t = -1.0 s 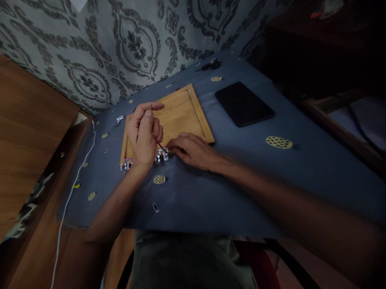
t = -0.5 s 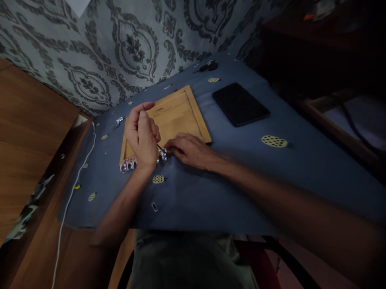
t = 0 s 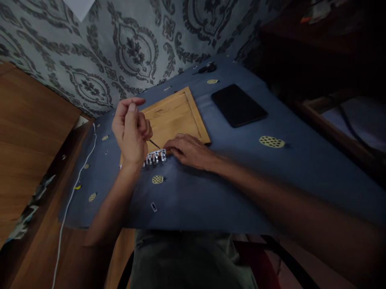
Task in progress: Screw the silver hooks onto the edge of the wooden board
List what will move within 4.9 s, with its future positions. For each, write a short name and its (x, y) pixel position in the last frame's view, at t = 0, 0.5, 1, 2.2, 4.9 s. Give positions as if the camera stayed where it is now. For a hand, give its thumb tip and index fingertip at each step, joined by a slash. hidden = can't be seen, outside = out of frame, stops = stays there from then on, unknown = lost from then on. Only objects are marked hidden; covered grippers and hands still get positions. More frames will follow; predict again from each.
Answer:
left hand: (131, 98)/(142, 104) (139, 104)/(146, 111) (142, 108)/(147, 114) (154, 114)/(155, 115) (63, 145)/(61, 144)
right hand: (172, 149)/(163, 151) (172, 149)/(163, 150) (172, 149)/(163, 150) (172, 149)/(163, 152) (164, 156)/(171, 157)

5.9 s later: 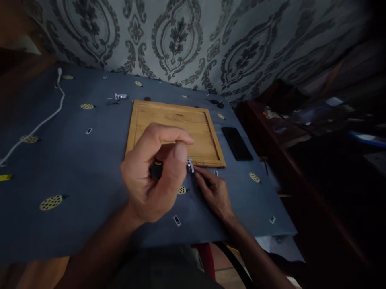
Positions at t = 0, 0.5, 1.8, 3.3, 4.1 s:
yellow and black screwdriver: (157, 169) (136, 151) (125, 144) (153, 127) (158, 124)
left hand: (182, 140)/(195, 144) (141, 117)/(152, 130) (139, 117)/(147, 126) (142, 97)/(141, 98) (110, 99)/(106, 94)
right hand: (196, 174)/(189, 168) (194, 174)/(190, 171) (190, 174)/(190, 173) (187, 192)/(181, 193) (170, 194)/(169, 202)

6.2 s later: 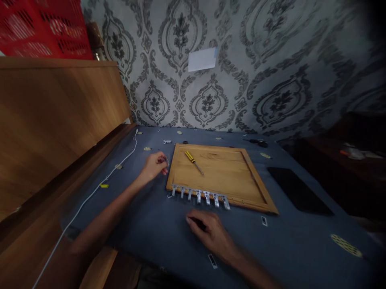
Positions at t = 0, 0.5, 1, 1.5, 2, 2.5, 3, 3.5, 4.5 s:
silver metal hook: (166, 161) (189, 213) (199, 225) (214, 228) (243, 207) (239, 204) stops
left hand: (168, 163)/(169, 162) (193, 213)/(186, 210) (200, 220)/(193, 224) (215, 216)/(208, 222) (229, 193)/(228, 199) (227, 193)/(230, 199) (229, 193)/(229, 199) (231, 196)/(231, 200) (232, 196)/(229, 198)
right hand: (187, 217)/(183, 223) (196, 226)/(185, 213) (202, 234)/(195, 235) (218, 245)/(213, 246) (246, 216)/(247, 226) (241, 208)/(242, 217) stops

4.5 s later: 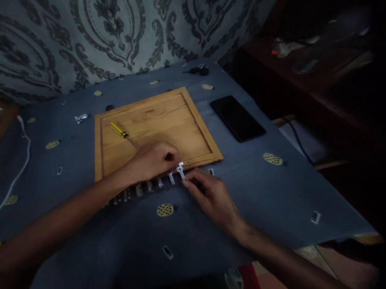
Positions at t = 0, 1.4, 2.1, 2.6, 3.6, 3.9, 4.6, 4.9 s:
right hand: (184, 179)/(187, 190) (188, 186)/(178, 192) (194, 183)/(180, 191) (196, 183)/(181, 192) (206, 174)/(184, 171) (205, 173)/(183, 172) (205, 177)/(179, 175) (204, 177)/(180, 175)

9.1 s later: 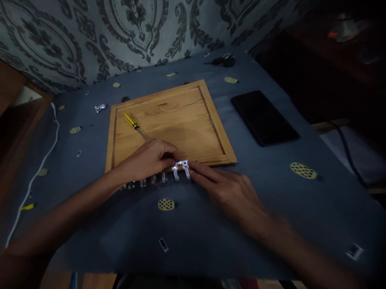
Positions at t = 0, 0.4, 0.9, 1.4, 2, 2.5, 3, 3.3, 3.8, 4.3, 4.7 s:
left hand: (176, 162)/(180, 166) (175, 163)/(180, 166) (177, 163)/(178, 168) (173, 162)/(177, 166) (170, 159)/(176, 163) (169, 161)/(182, 164) (170, 161)/(179, 167) (170, 160)/(180, 168) (168, 158)/(179, 161) (114, 145)/(122, 141) (83, 137)/(84, 136)

